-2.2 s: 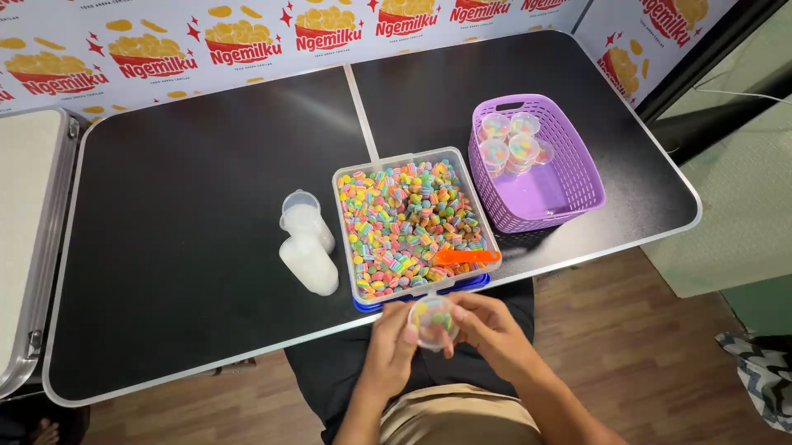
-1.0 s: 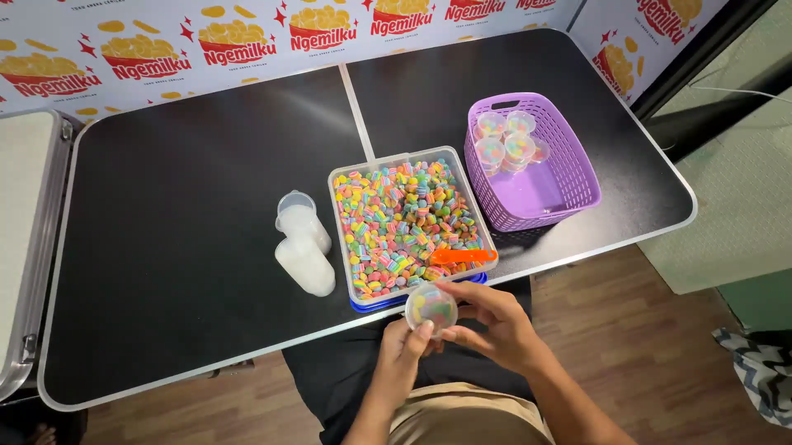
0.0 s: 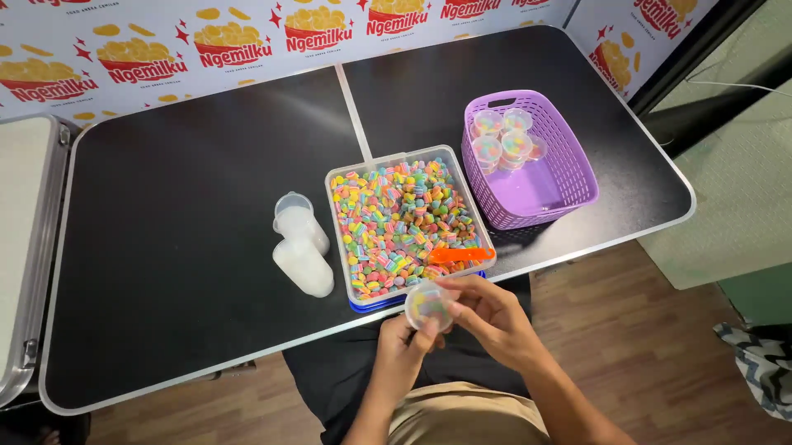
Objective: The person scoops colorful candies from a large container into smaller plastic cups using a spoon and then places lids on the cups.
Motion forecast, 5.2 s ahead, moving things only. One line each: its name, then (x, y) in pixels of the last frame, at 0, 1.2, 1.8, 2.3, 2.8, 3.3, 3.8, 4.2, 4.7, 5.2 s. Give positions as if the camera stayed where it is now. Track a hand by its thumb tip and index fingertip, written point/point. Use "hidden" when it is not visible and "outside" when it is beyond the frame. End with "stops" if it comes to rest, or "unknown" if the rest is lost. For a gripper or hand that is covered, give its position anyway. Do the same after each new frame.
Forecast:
clear lidded cup filled with candies: (429, 307) (452, 325) (461, 327) (441, 318) (453, 314) (573, 158) (552, 140) (543, 141) (545, 137) (541, 146)
left hand: (437, 319)/(434, 345) (444, 330)/(454, 343) (441, 316)/(444, 336) (421, 305)/(414, 333) (427, 306)/(430, 334) (371, 299)/(390, 316) (373, 309)/(385, 323) (374, 313)/(384, 328) stops
right hand: (451, 306)/(436, 284) (460, 297)/(449, 307) (453, 301)/(455, 320) (433, 354)/(436, 295) (443, 348)/(446, 297) (559, 175)/(575, 145) (553, 150)/(563, 142) (540, 150)/(556, 149) (536, 149)/(558, 139) (534, 161)/(538, 153)

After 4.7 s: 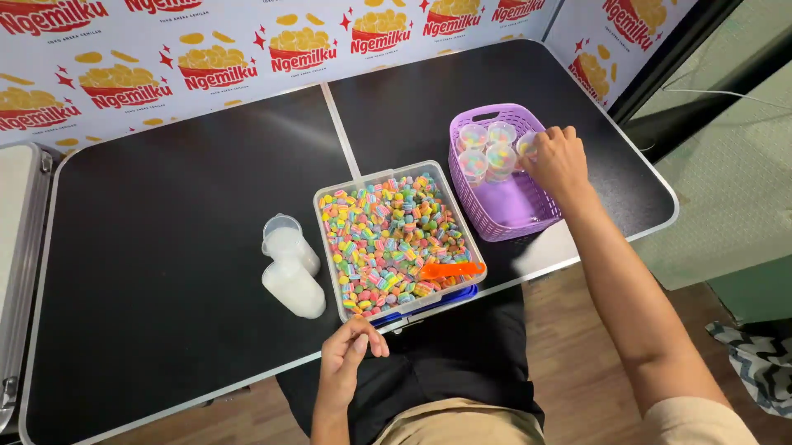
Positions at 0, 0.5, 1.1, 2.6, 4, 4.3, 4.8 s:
left hand: (366, 335)/(377, 348) (367, 335)/(380, 347) (358, 330)/(364, 343) (284, 271)/(283, 280) (304, 277)/(292, 282) stops
right hand: (522, 159)/(542, 148) (521, 171)/(523, 163) (534, 162)/(537, 142) (468, 262)/(473, 261) (462, 267)/(467, 266) (463, 269)/(467, 268) (457, 266)/(466, 259)

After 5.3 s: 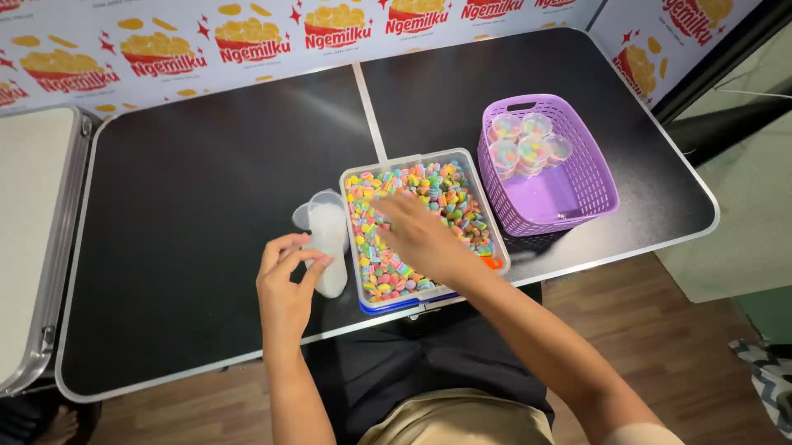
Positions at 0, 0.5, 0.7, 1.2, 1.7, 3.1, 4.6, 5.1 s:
clear plastic cup with hinged lid: hidden hidden hidden (291, 242) (286, 246) (279, 258) (355, 296) (379, 304)
orange plastic spoon: (486, 262) (486, 262) (486, 262) (486, 262) (486, 262) (486, 262) (463, 263) (480, 239)
left hand: (328, 253)/(322, 262) (328, 256)/(322, 261) (330, 258)/(315, 253) (293, 225)/(297, 222) (296, 232)/(291, 224) (268, 259)/(252, 233) (372, 320)/(314, 267) (391, 326)/(338, 277)
right hand: (379, 232)/(364, 205) (335, 211)/(329, 197) (339, 213)/(333, 206) (340, 210)/(332, 206) (339, 209)/(337, 192) (336, 205)/(332, 186) (468, 262)/(466, 265) (483, 236)/(490, 241)

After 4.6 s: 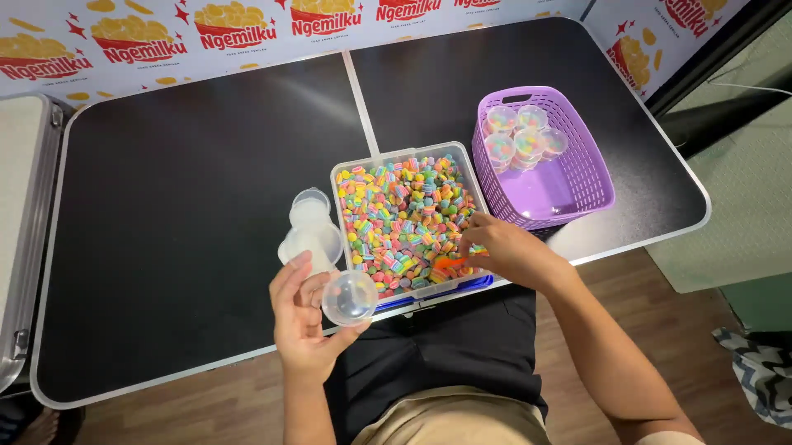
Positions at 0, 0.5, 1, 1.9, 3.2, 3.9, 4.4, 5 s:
clear plastic cup with hinged lid: (349, 298) (373, 306) (382, 310) (378, 302) (387, 301) (398, 305) stops
orange plastic spoon: (460, 262) (478, 237) (458, 233) (438, 236) (428, 260) (415, 310) stops
left hand: (366, 323)/(305, 269) (386, 328)/(330, 279) (397, 328)/(361, 297) (392, 321)/(352, 298) (404, 318)/(370, 291) (410, 322)/(380, 294) stops
right hand: (464, 259)/(462, 262) (480, 233)/(487, 238) (457, 234)/(460, 225) (436, 232)/(440, 232) (436, 247)/(432, 261) (419, 308)/(421, 304) (419, 317)/(424, 309) (427, 313)/(430, 304)

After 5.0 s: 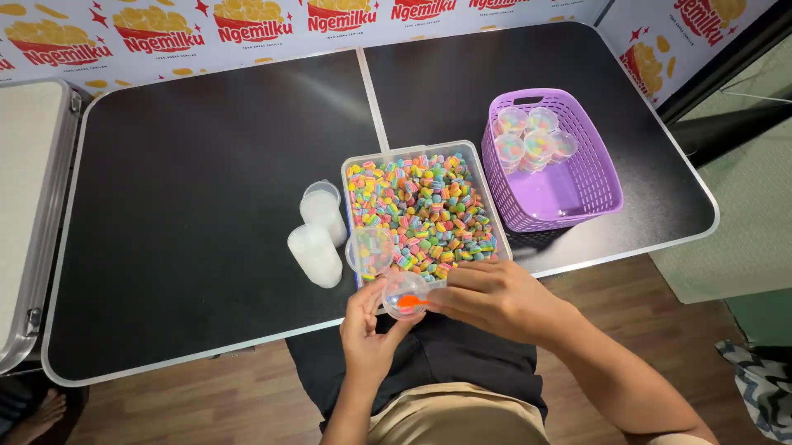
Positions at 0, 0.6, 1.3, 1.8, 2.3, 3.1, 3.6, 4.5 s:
clear plastic cup with hinged lid: (405, 295) (402, 293) (400, 294) (401, 294) (397, 290) (385, 290) stops
orange plastic spoon: (423, 302) (425, 295) (426, 296) (435, 297) (434, 294) (424, 224) (418, 232) (433, 237)
left hand: (419, 317)/(387, 282) (416, 314)/(383, 279) (414, 314)/(380, 282) (415, 313)/(380, 280) (410, 309)/(376, 278) (398, 306)/(365, 282) stops
right hand: (435, 303)/(438, 295) (445, 299)/(445, 290) (446, 290)/(444, 295) (459, 294)/(446, 297) (460, 291)/(445, 292) (424, 220)/(424, 220) (418, 225)/(418, 229) (438, 228)/(436, 244)

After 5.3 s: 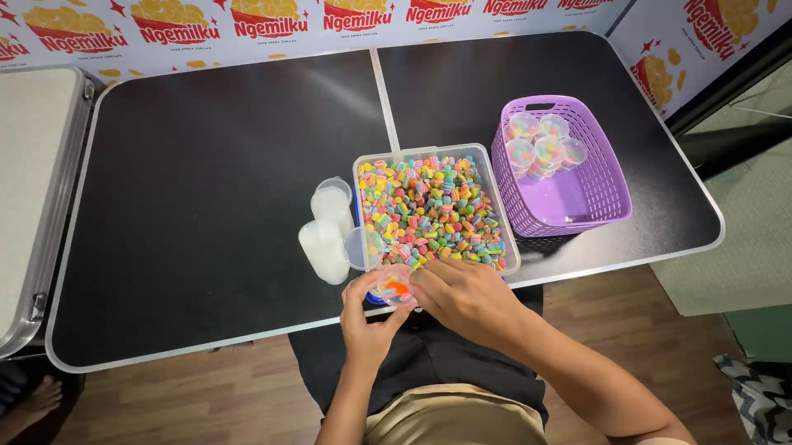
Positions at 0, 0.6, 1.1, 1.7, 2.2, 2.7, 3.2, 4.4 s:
orange plastic spoon: (405, 289) (404, 292) (407, 292) (467, 214) (444, 186) (442, 188) (429, 189) (410, 187)
right hand: (412, 284)/(424, 288) (415, 294)/(422, 292) (418, 291)/(430, 292) (473, 212)/(469, 214) (449, 181)/(456, 200) (448, 182)/(462, 206) (436, 187)/(440, 203) (424, 200)/(425, 208)

